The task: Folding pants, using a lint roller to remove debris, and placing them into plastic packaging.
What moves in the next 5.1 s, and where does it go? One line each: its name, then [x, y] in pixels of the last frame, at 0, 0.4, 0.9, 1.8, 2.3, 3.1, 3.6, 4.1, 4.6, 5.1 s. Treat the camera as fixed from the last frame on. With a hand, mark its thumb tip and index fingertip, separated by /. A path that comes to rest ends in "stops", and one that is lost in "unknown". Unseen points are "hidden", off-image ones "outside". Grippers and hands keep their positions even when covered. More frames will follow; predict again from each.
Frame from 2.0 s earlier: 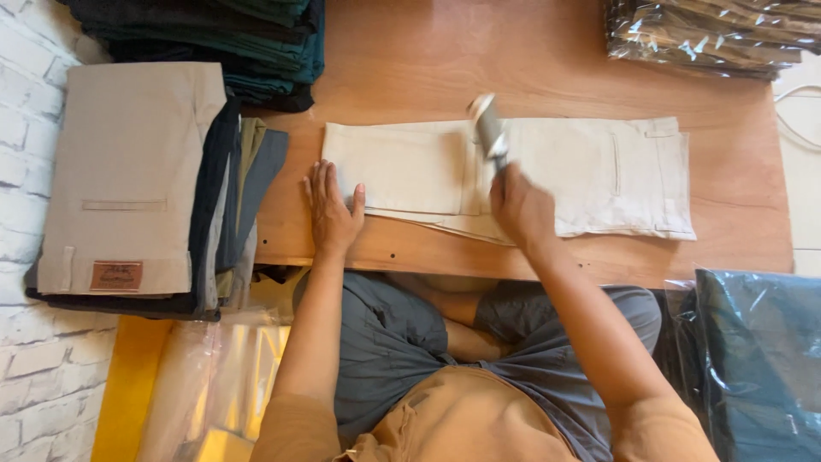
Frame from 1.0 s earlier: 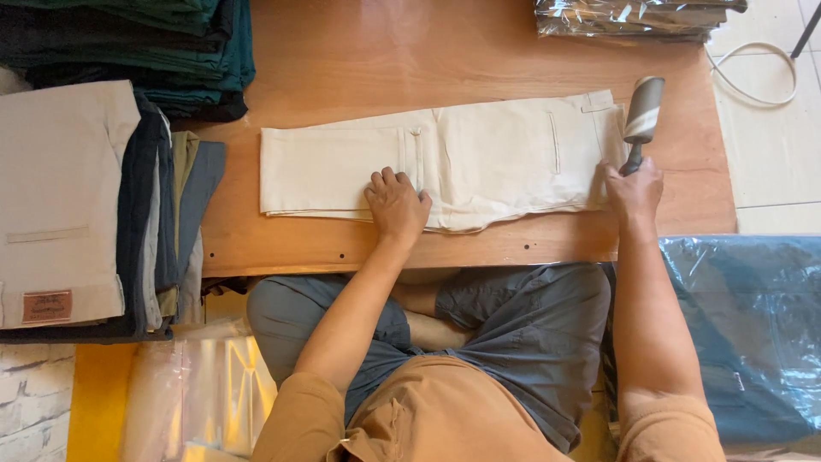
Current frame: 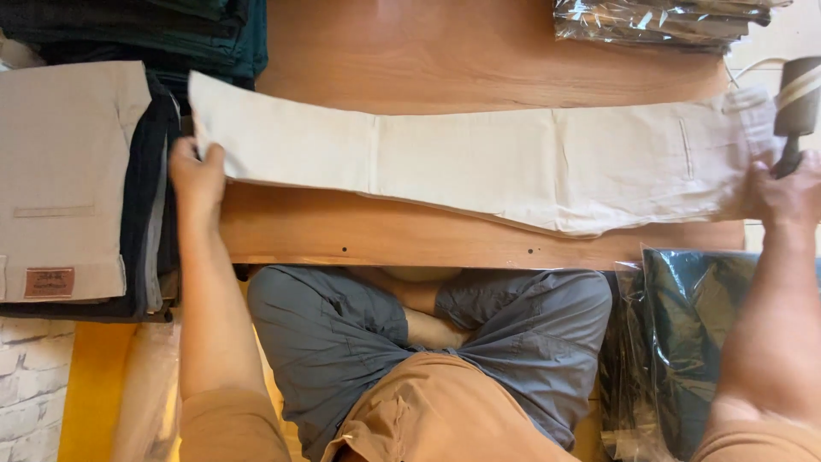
cream pants: [477, 160] [483, 161] [483, 161] [475, 167] [480, 167] [480, 162] [480, 165] [569, 157] [567, 168] [576, 166]
gray lint roller with white stripes: [797, 110] [589, 152] [527, 159] [522, 151] [427, 152] [453, 143] [337, 115] [533, 42] [582, 119] [563, 127]
left hand: [213, 150]/[208, 142] [307, 165]/[284, 136] [282, 201]/[291, 207] [222, 161]/[220, 164] [231, 167]/[218, 158] [208, 147]/[195, 138] [260, 143]/[239, 120] [438, 203]/[411, 164] [400, 201]/[397, 162] [403, 208]/[399, 174]
right hand: [760, 163]/[785, 166] [577, 204]/[586, 199] [513, 206]/[516, 208] [501, 188]/[518, 180] [440, 205]/[448, 186] [445, 186]/[456, 172] [335, 164]/[356, 170] [501, 119]/[512, 111] [552, 168]/[569, 169] [554, 161]/[571, 173]

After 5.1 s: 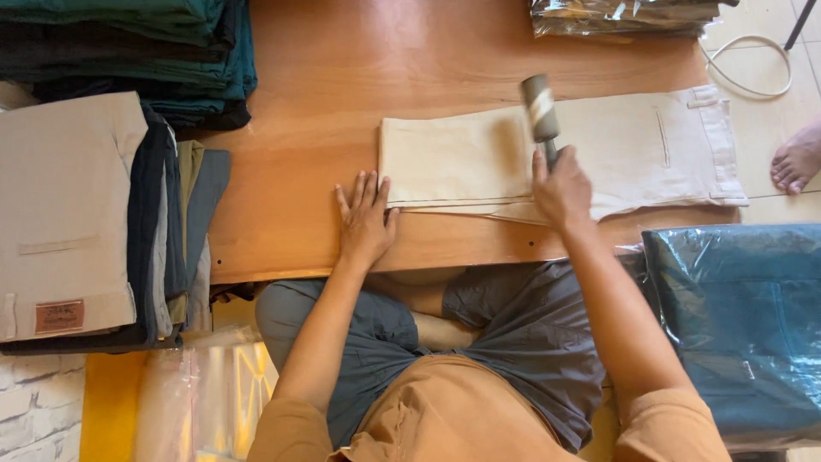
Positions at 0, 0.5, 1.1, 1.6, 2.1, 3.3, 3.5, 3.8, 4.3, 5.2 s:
cream pants: [562, 154] [562, 154] [549, 159] [449, 168] [449, 168] [449, 168] [449, 168] [458, 174] [453, 172] [496, 142]
gray lint roller with white stripes: [543, 118] [444, 130] [574, 173] [501, 182] [630, 123] [553, 117] [597, 149] [618, 144] [583, 150] [508, 17]
left hand: [396, 213]/[388, 180] [399, 210]/[380, 185] [387, 160]/[377, 168] [271, 178]/[252, 179] [335, 190]/[304, 167] [317, 192]/[291, 166] [319, 194]/[293, 170] [298, 196]/[278, 202] [287, 206]/[282, 213] [505, 202]/[477, 172]
right hand: [538, 152]/[556, 163] [466, 168]/[470, 163] [560, 210]/[572, 206] [506, 229]/[510, 204] [617, 159]/[633, 145] [548, 155]/[557, 147] [602, 191]/[599, 182] [600, 188]/[615, 174] [557, 185]/[567, 190] [489, 74]/[498, 57]

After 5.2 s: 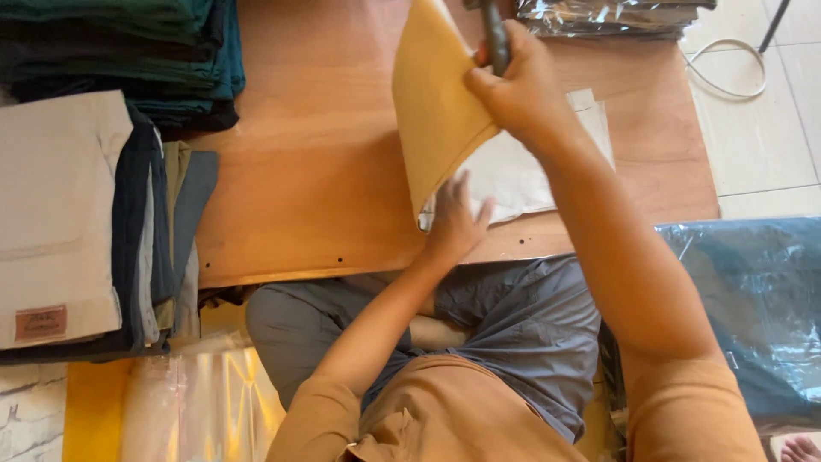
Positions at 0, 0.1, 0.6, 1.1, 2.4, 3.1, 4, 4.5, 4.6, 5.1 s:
cream pants: [481, 141] [501, 131] [520, 157] [510, 158] [454, 177] [454, 177] [454, 177] [454, 179] [458, 178] [477, 172]
gray lint roller with white stripes: [491, 19] [541, 17] [616, 75] [614, 112] [413, 186] [466, 194] [398, 201] [493, 148] [459, 157] [413, 102]
left hand: [490, 202]/[464, 172] [483, 194]/[460, 198] [503, 213]/[483, 222] [472, 210]/[449, 190] [387, 205]/[372, 180] [388, 205]/[371, 180] [414, 261]/[396, 228] [385, 209]/[366, 203] [385, 202]/[376, 200] [423, 217]/[429, 201]
right hand: [473, 74]/[482, 58] [522, 71]/[529, 54] [604, 137]/[604, 129] [594, 157]/[602, 162] [443, 211]/[441, 200] [490, 228]/[488, 216] [433, 223]/[427, 210] [487, 190]/[502, 203] [447, 202]/[472, 209] [433, 172]/[445, 160]

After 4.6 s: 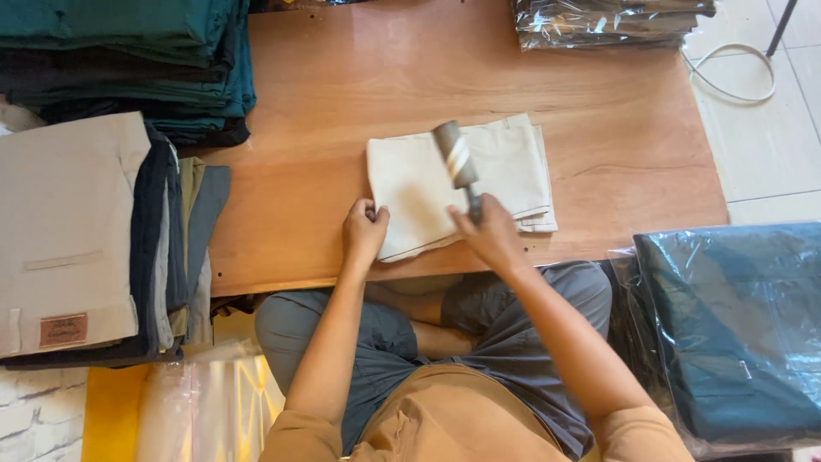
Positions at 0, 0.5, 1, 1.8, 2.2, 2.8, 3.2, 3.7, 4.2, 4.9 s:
cream pants: [459, 185] [478, 180] [437, 136] [434, 194] stops
gray lint roller with white stripes: [459, 164] [412, 112] [568, 31] [530, 139] [506, 144] [438, 181] [536, 159] [537, 161] [494, 139] [543, 172]
left hand: [387, 211]/[378, 208] [425, 227]/[430, 210] [329, 192]/[357, 184] [383, 222]/[368, 196] [378, 221]/[361, 192] [371, 214]/[344, 193] [356, 161]/[341, 162] [349, 163]/[332, 144] [375, 190]/[369, 165] [379, 187]/[365, 164]
right hand: [449, 209]/[474, 216] [433, 181]/[446, 168] [527, 116]/[554, 107] [524, 174]/[543, 160] [509, 180]/[514, 162] [463, 211]/[466, 193] [524, 198]/[538, 197] [534, 206]/[543, 191] [498, 183]/[501, 170] [543, 211]/[549, 204]

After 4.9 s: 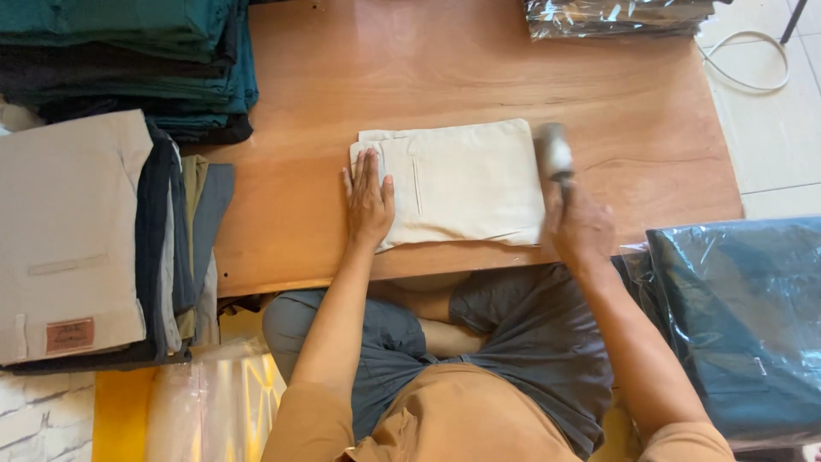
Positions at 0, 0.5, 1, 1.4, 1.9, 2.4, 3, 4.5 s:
cream pants: [449, 184] [449, 184] [449, 184] [449, 184] [449, 184] [450, 185] [449, 185] [508, 171]
gray lint roller with white stripes: [558, 162] [551, 195] [471, 177] [422, 185] [467, 181] [570, 144] [566, 143] [798, 22]
left hand: [390, 178]/[375, 154] [379, 177]/[370, 152] [359, 176]/[356, 151] [372, 175]/[362, 152] [382, 179]/[366, 156] [377, 190]/[357, 166] [378, 219]/[366, 218] [323, 171]/[306, 167]
right hand: [557, 202]/[564, 194] [548, 243]/[556, 230] [476, 220]/[483, 200] [452, 223]/[447, 201] [489, 222]/[486, 200] [559, 188]/[570, 177] [558, 186]/[566, 177] [713, 130]/[723, 98]

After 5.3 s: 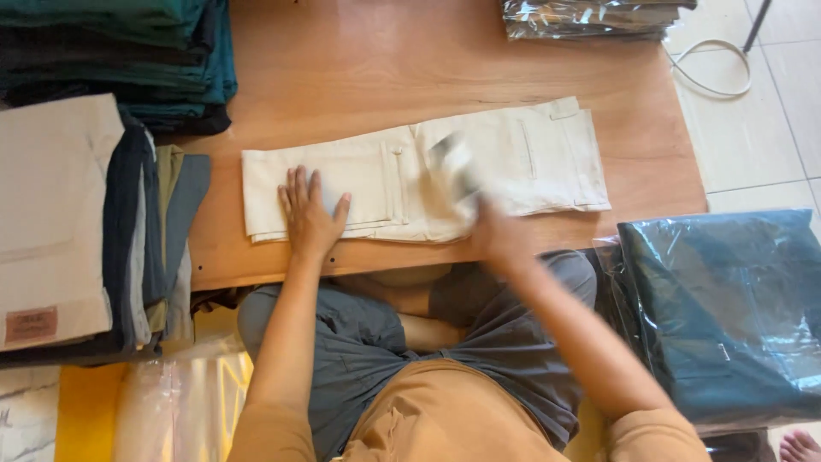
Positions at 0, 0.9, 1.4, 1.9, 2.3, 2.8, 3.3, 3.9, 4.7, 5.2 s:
cream pants: [427, 177] [427, 177] [427, 177] [427, 177] [427, 177] [425, 175] [423, 179] [379, 182] [362, 181] [425, 169]
gray lint roller with white stripes: [458, 175] [578, 120] [579, 181] [529, 170] [537, 154] [539, 153] [551, 156] [601, 116] [618, 95] [717, 82]
left hand: [348, 196]/[317, 175] [347, 193]/[316, 169] [346, 196]/[315, 172] [355, 202]/[330, 179] [405, 213]/[387, 200] [388, 209]/[385, 204] [223, 181]/[221, 170] [98, 153]/[74, 133] [54, 148]/[32, 142] [142, 171]/[131, 170]
right hand: [460, 222]/[481, 200] [569, 151]/[575, 145] [569, 217]/[580, 209] [525, 206]/[529, 196] [531, 193]/[541, 180] [531, 193]/[542, 182] [525, 193]/[546, 199] [572, 159]/[593, 176] [586, 151]/[603, 147] [681, 138]/[706, 136]

